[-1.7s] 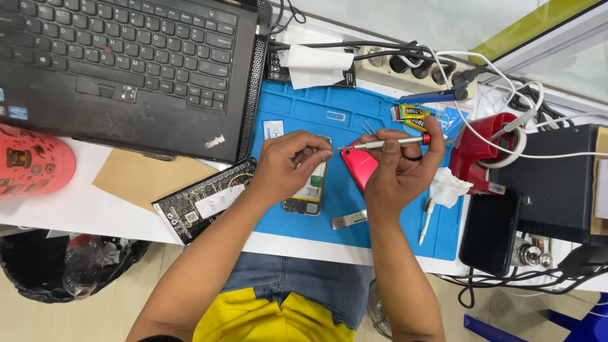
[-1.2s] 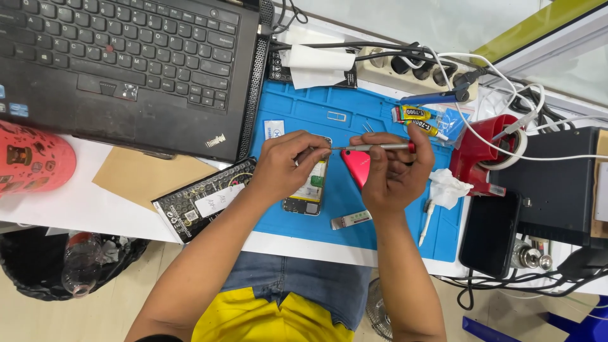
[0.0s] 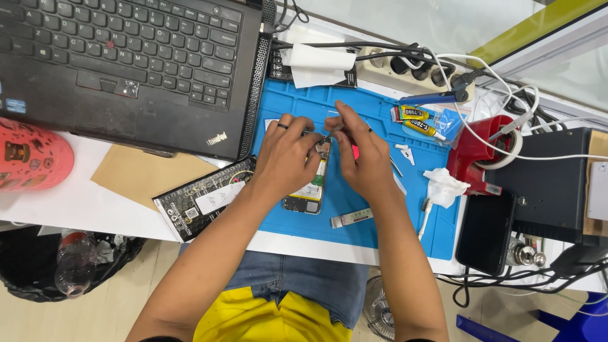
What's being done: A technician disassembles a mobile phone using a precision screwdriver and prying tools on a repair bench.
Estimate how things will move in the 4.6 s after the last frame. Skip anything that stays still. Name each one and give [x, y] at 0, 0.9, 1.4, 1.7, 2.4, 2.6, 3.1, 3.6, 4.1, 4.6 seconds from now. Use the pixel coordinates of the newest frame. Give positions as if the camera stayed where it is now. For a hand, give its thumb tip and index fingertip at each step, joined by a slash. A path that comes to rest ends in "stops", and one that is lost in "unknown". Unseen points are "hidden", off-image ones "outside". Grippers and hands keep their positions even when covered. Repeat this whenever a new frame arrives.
silver precision screwdriver with red cap: [337, 126] [333, 126] [343, 118] [347, 121] [336, 119] [336, 116] [337, 115] [326, 120] [325, 121] [331, 120]
right hand: [339, 133]/[339, 102] [325, 128]/[334, 104] [354, 121]/[370, 92] [353, 123]/[369, 96] [339, 123]/[353, 98] [341, 121]/[355, 96] [341, 122]/[354, 97] [327, 127]/[334, 103] [329, 126]/[333, 99] [332, 123]/[339, 93]

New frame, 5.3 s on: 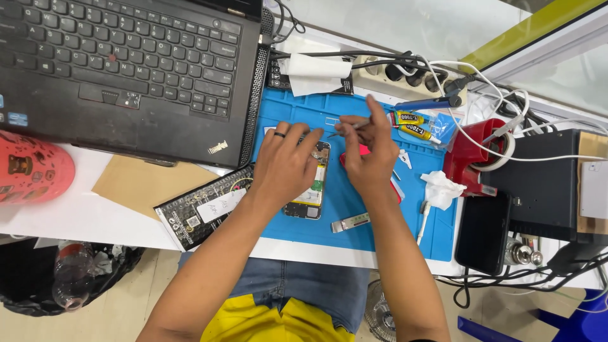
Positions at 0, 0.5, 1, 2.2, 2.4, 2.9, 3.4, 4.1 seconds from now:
opened smartphone with exposed battery: [307, 181] [308, 181] [311, 184] [299, 187] [298, 186] [297, 184] [298, 185] [258, 219]
silver precision screwdriver with red cap: [350, 129] [350, 132] [349, 180] [391, 169] stops
left hand: [308, 152]/[320, 134] [305, 149]/[317, 132] [286, 189]/[293, 172] [302, 217]/[291, 169] [301, 217]/[290, 170] [302, 217]/[291, 171] [280, 209]/[268, 169] [261, 213]/[277, 185]
right hand: [349, 126]/[371, 97] [346, 133]/[366, 104] [338, 182]/[350, 160] [304, 190]/[325, 185] [304, 192]/[324, 185] [307, 191]/[324, 178] [311, 192]/[323, 172] [269, 295]/[278, 261]

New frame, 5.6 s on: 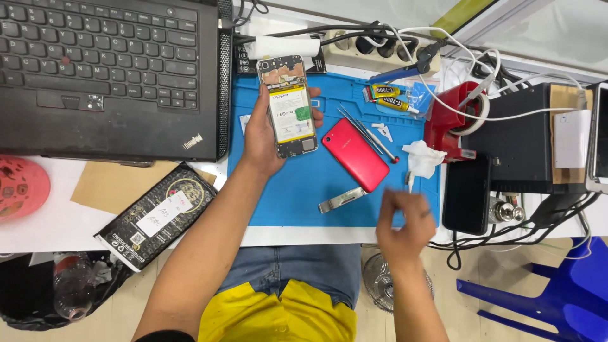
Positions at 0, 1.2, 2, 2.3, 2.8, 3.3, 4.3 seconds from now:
opened smartphone with exposed battery: [288, 106] [280, 111] [281, 109] [280, 108] [274, 107] [278, 108] [291, 120]
black charging cable: hidden hidden hidden hidden [418, 214] [411, 221] [351, 211]
left hand: [264, 84]/[307, 83] [278, 108]/[296, 87] [281, 106]/[300, 88] [281, 105]/[295, 86] [273, 107]/[290, 80] [276, 107]/[291, 79] [276, 104]/[299, 85]
right hand: [388, 194]/[385, 197] [355, 238]/[361, 228] [330, 246]/[330, 233] [302, 253]/[297, 241] [442, 258]/[426, 248] [432, 262]/[412, 252] [351, 218]/[356, 201]

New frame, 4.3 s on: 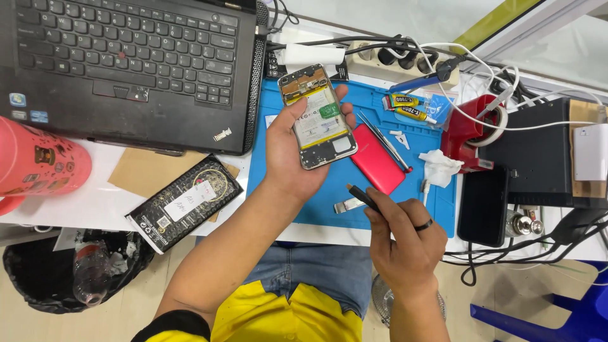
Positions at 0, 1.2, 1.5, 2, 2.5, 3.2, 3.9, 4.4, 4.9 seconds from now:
opened smartphone with exposed battery: [317, 116] [297, 107] [294, 101] [334, 123] [334, 111] [335, 127] [321, 128] [320, 127] [323, 132]
black charging cable: [371, 202] [346, 188] [342, 185] [359, 223] [348, 215] [336, 206] [329, 204] [333, 206] [334, 212]
left hand: [306, 100]/[327, 85] [298, 104]/[318, 81] [297, 101]/[316, 75] [338, 129]/[362, 101] [345, 117]/[334, 82] [335, 117]/[345, 94] [319, 105]/[332, 97] [319, 106]/[328, 93] [321, 111]/[331, 98]
right hand: [369, 210]/[375, 193] [343, 192]/[344, 183] [334, 183]/[336, 175] [345, 164]/[340, 150] [345, 160]/[346, 140] [337, 143]/[337, 142] [369, 168]/[372, 165] [289, 277]/[286, 274] [279, 261]/[280, 259]

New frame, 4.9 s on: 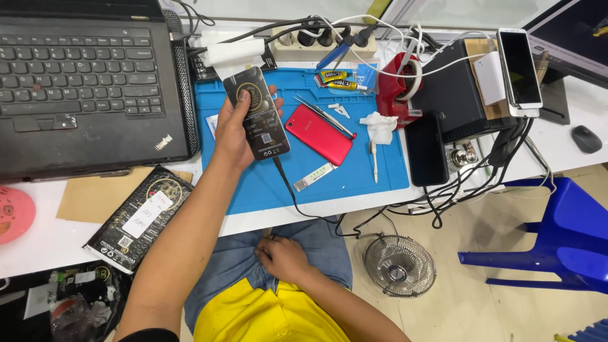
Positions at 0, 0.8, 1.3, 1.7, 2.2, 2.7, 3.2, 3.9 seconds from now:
opened smartphone with exposed battery: [257, 113] [259, 118] [264, 123] [258, 130] [267, 143] stops
black charging cable: [288, 185] [287, 191] [290, 193] [290, 210] [283, 212] [279, 212] stops
left hand: [246, 92]/[257, 81] [249, 94]/[258, 86] [252, 101]/[265, 94] [250, 102]/[257, 102] [261, 114]/[270, 116] stops
right hand: [257, 252]/[259, 250] [299, 138]/[305, 121] [276, 135]/[276, 127] [266, 140]/[274, 131] [284, 133]/[280, 131] stops

